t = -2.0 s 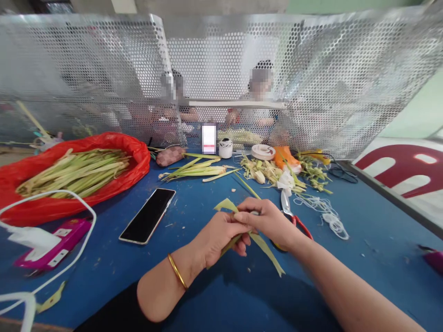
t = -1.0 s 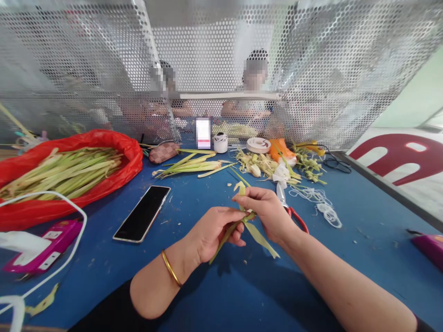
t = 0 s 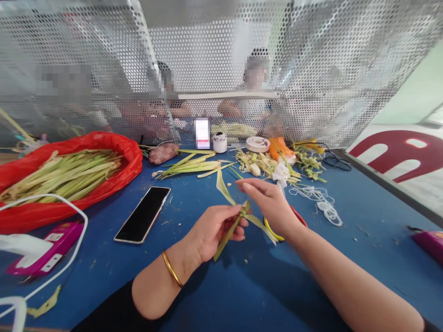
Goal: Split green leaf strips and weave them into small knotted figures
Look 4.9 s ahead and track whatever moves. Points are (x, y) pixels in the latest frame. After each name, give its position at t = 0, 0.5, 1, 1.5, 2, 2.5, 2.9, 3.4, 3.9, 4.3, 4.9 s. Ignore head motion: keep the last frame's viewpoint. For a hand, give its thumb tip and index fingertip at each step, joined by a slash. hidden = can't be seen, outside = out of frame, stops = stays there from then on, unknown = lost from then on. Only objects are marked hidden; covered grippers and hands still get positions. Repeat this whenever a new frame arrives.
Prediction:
knotted green leaf strip: (244, 210) (230, 202) (232, 201) (226, 193) (223, 194) (223, 192) (224, 195) (229, 196) (238, 208) (239, 207) (239, 214)
left hand: (243, 206)/(249, 214) (234, 194)/(238, 205) (234, 195)/(237, 203) (233, 197)/(235, 193) (229, 197)/(231, 193) (230, 194)/(231, 197) (229, 194)/(230, 198) (227, 187)/(236, 198) (241, 210)/(246, 213) (245, 209)/(244, 215) (248, 212)/(251, 223)
right hand: (242, 186)/(237, 187) (235, 202)/(237, 202) (237, 201)/(236, 199) (226, 208)/(226, 220) (226, 215)/(228, 228) (235, 196)/(232, 191) (233, 205)/(236, 215) (241, 188)/(240, 201) (237, 196)/(245, 205) (237, 194)/(245, 205) (231, 202)/(236, 212)

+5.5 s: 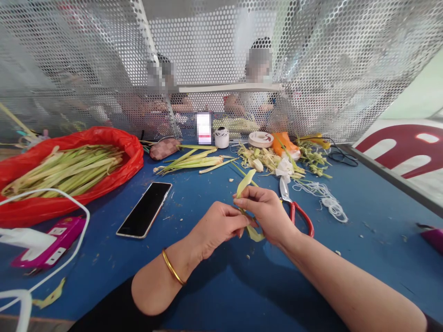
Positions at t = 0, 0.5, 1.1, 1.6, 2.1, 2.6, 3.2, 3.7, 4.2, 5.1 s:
knotted green leaf strip: (243, 210) (228, 192) (215, 183) (204, 179) (201, 178) (197, 177) (196, 178) (197, 177) (199, 176) (228, 193)
left hand: (250, 221)/(243, 237) (233, 188)/(231, 198) (224, 182)/(226, 189) (211, 177)/(215, 182) (205, 175)/(208, 180) (207, 173)/(207, 177) (207, 175)/(206, 179) (208, 175)/(207, 178) (209, 174)/(208, 178) (233, 188)/(238, 197)
right hand: (232, 200)/(242, 206) (233, 203)/(237, 195) (231, 200)/(239, 220) (234, 195)/(235, 213) (241, 193)/(233, 185) (244, 185)/(234, 182) (248, 181)/(241, 176) (249, 180)/(256, 201) (248, 179)/(254, 199) (252, 177)/(245, 175)

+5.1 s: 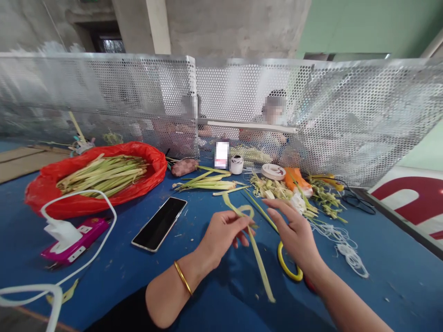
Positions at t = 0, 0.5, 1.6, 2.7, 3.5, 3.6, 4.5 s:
knotted green leaf strip: (246, 219) (267, 267) (230, 220) (249, 232) (239, 211) (238, 212) (256, 230)
left hand: (252, 215)/(254, 225) (275, 273)/(275, 287) (236, 210)/(239, 212) (256, 225)/(258, 228) (244, 213)/(243, 213) (245, 215)/(244, 215) (262, 236)/(258, 233)
right hand: (270, 208)/(262, 204) (261, 215)/(258, 226) (239, 252)/(232, 249) (258, 220)/(261, 230) (257, 228)/(252, 222) (253, 235)/(245, 228) (256, 219)/(265, 237)

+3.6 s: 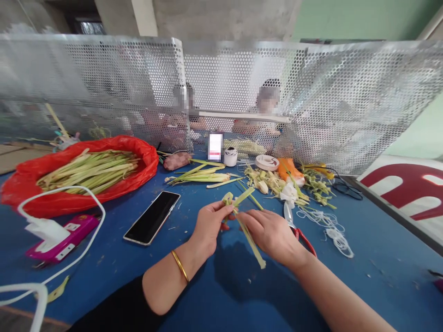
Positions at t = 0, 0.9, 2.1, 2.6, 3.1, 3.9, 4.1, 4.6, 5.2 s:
knotted green leaf strip: (230, 203) (247, 220) (238, 214) (243, 219) (241, 215) stops
left hand: (236, 206)/(236, 206) (253, 225)/(250, 223) (244, 216)/(237, 214) (250, 223)/(243, 221) (247, 220)/(241, 217) (242, 223)/(243, 215) (242, 223)/(243, 216) (242, 221)/(242, 214) (244, 223)/(248, 208)
right hand: (245, 224)/(237, 218) (248, 210)/(256, 226) (261, 203)/(258, 211) (271, 195)/(254, 194) (253, 211)/(258, 225) (245, 214)/(247, 223) (244, 215)/(250, 220) (248, 214)/(244, 217) (249, 215)/(245, 221)

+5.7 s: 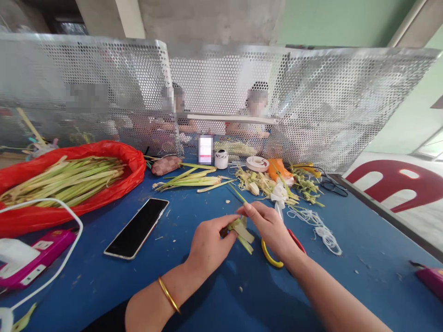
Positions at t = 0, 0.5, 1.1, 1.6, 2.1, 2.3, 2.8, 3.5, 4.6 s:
knotted green leaf strip: (238, 228) (249, 248) (247, 243) (241, 232) (241, 236) (247, 246) (226, 219) (217, 211) (225, 216)
left hand: (234, 232)/(244, 217) (244, 250)/(259, 242) (254, 249)/(261, 239) (247, 235)/(240, 224) (245, 233)/(242, 239) (252, 246)/(246, 257) (228, 215)/(230, 221) (226, 211)/(223, 213) (233, 214)/(233, 215)
right hand: (242, 207)/(237, 214) (238, 230)/(243, 237) (242, 204)/(241, 216) (238, 215)/(240, 209) (239, 214)/(240, 204) (236, 221)/(235, 208) (241, 221)/(242, 220) (230, 227)/(232, 237) (245, 209)/(247, 217)

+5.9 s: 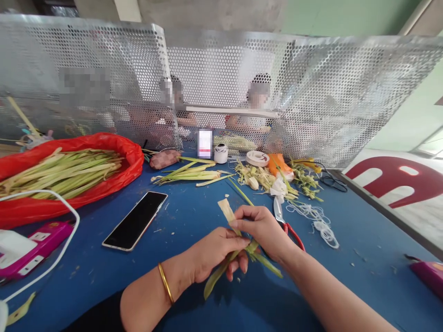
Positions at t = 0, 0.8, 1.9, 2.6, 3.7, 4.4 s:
knotted green leaf strip: (246, 245) (247, 250) (226, 216) (227, 212) (241, 240) (226, 212)
left hand: (253, 239)/(256, 260) (257, 262)/(248, 268) (230, 210)/(232, 214) (232, 212)/(235, 212) (249, 251)/(250, 254) (235, 216)/(238, 211)
right hand: (230, 222)/(236, 228) (232, 219)/(238, 225) (234, 220)/(239, 234) (238, 207)/(243, 218) (231, 220)/(236, 224) (245, 205)/(244, 213)

